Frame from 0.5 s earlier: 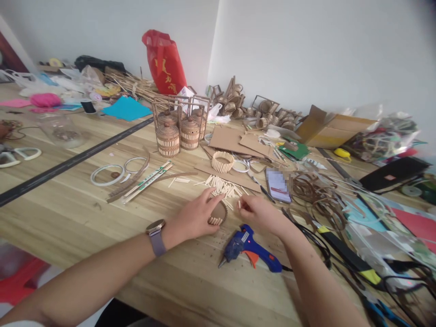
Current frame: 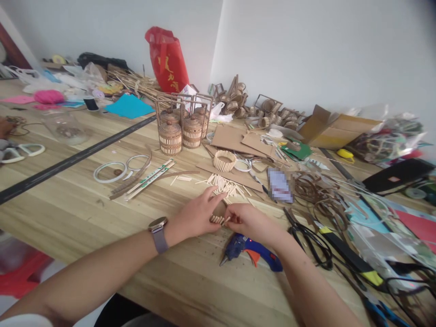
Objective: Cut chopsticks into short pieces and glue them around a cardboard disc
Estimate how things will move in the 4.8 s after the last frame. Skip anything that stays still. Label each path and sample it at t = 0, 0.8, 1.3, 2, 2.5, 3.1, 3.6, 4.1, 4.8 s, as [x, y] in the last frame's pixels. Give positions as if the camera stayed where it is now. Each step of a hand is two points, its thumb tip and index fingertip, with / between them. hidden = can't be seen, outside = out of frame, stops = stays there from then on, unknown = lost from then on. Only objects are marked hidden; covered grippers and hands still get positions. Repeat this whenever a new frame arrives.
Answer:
blue hot glue gun: [244, 246] [244, 246] [244, 246] [244, 246] [244, 246] [244, 246] [265, 225] [262, 222] [255, 227]
right hand: [231, 223]/[227, 224] [224, 221]/[225, 222] [222, 221]/[224, 222] [267, 236]/[246, 227] unknown

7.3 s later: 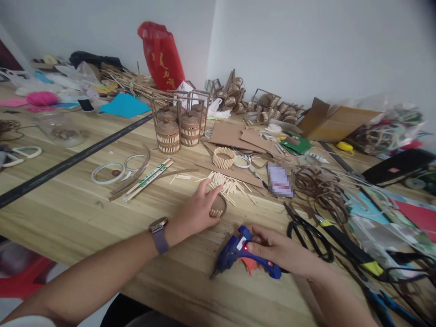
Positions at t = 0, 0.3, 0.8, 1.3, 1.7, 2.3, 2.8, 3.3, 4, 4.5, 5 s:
blue hot glue gun: [241, 249] [244, 250] [244, 250] [244, 250] [244, 250] [244, 250] [244, 250] [244, 250] [266, 225] [258, 221] [254, 223]
short chopstick piece: hidden hidden [236, 202] [228, 210] [224, 213] [223, 214] [223, 214] hidden hidden hidden hidden
right hand: [244, 245]/[243, 248] [245, 208]/[245, 214] [242, 207]/[236, 204] [232, 214]/[226, 217] [226, 215]/[222, 219] [225, 214]/[225, 218] [224, 214]/[224, 219] [262, 260]/[261, 250] [261, 242]/[256, 233] [246, 230]/[242, 225] [244, 230]/[243, 228]

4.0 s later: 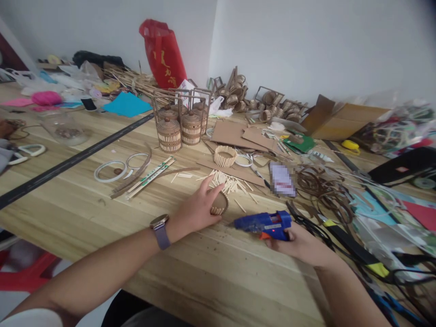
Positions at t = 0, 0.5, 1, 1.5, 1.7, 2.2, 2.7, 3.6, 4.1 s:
blue hot glue gun: [267, 224] [259, 220] [256, 222] [256, 222] [256, 221] [255, 222] [258, 222] [242, 242] [242, 242]
right hand: [262, 241]/[257, 232] [247, 229]/[243, 224] [245, 229]/[244, 227] [245, 229]/[241, 226] [245, 229]/[241, 225] [245, 228]/[241, 225] [253, 227]/[252, 233] [245, 207]/[240, 202] [239, 205]/[236, 208]

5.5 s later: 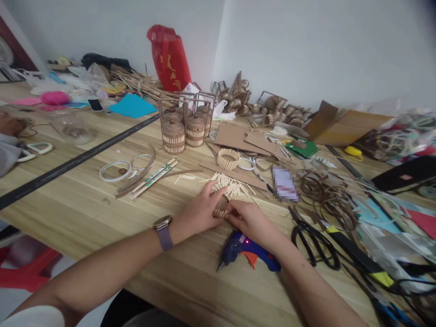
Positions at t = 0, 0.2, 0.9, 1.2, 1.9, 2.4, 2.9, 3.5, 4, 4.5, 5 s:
blue hot glue gun: [244, 246] [244, 246] [244, 244] [248, 245] [267, 220] [260, 226] [259, 225] stops
right hand: [231, 216]/[231, 220] [231, 216]/[230, 220] [262, 262]/[264, 251] [271, 252]/[269, 245] [257, 228]/[258, 230] [250, 232]/[246, 229] [248, 232]/[244, 228] [249, 232]/[246, 229] [249, 231]/[245, 231] [249, 231]/[245, 231] [249, 226]/[244, 221]

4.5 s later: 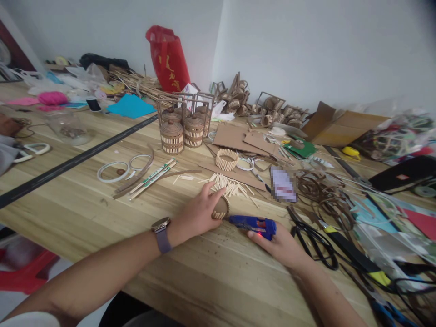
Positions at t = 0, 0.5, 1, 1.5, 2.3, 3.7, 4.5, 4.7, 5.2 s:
blue hot glue gun: [257, 225] [257, 222] [253, 244] [253, 243] [239, 247] stops
short chopstick piece: [254, 203] [254, 203] [254, 203] [254, 203] [251, 201] [225, 216] stops
right hand: [247, 231]/[243, 231] [247, 226]/[243, 222] [257, 245]/[260, 246] [253, 216]/[257, 231] [253, 204]/[249, 205] [227, 218]/[225, 220] [228, 216]/[226, 219] [228, 217]/[225, 219] [229, 217]/[226, 211]

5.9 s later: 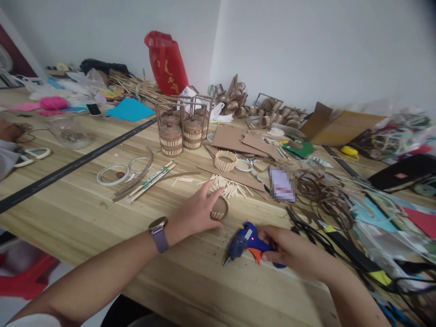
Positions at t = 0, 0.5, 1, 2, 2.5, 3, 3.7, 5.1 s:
blue hot glue gun: [249, 241] [270, 221] [261, 224] [254, 229] [254, 229] [254, 228] [250, 246] [244, 251]
right hand: [260, 253]/[264, 251] [267, 237]/[266, 229] [248, 232]/[247, 231] [244, 234]/[240, 232] [244, 235]/[241, 232] [244, 234]/[241, 232] [256, 247]/[254, 250] [253, 198]/[251, 201]

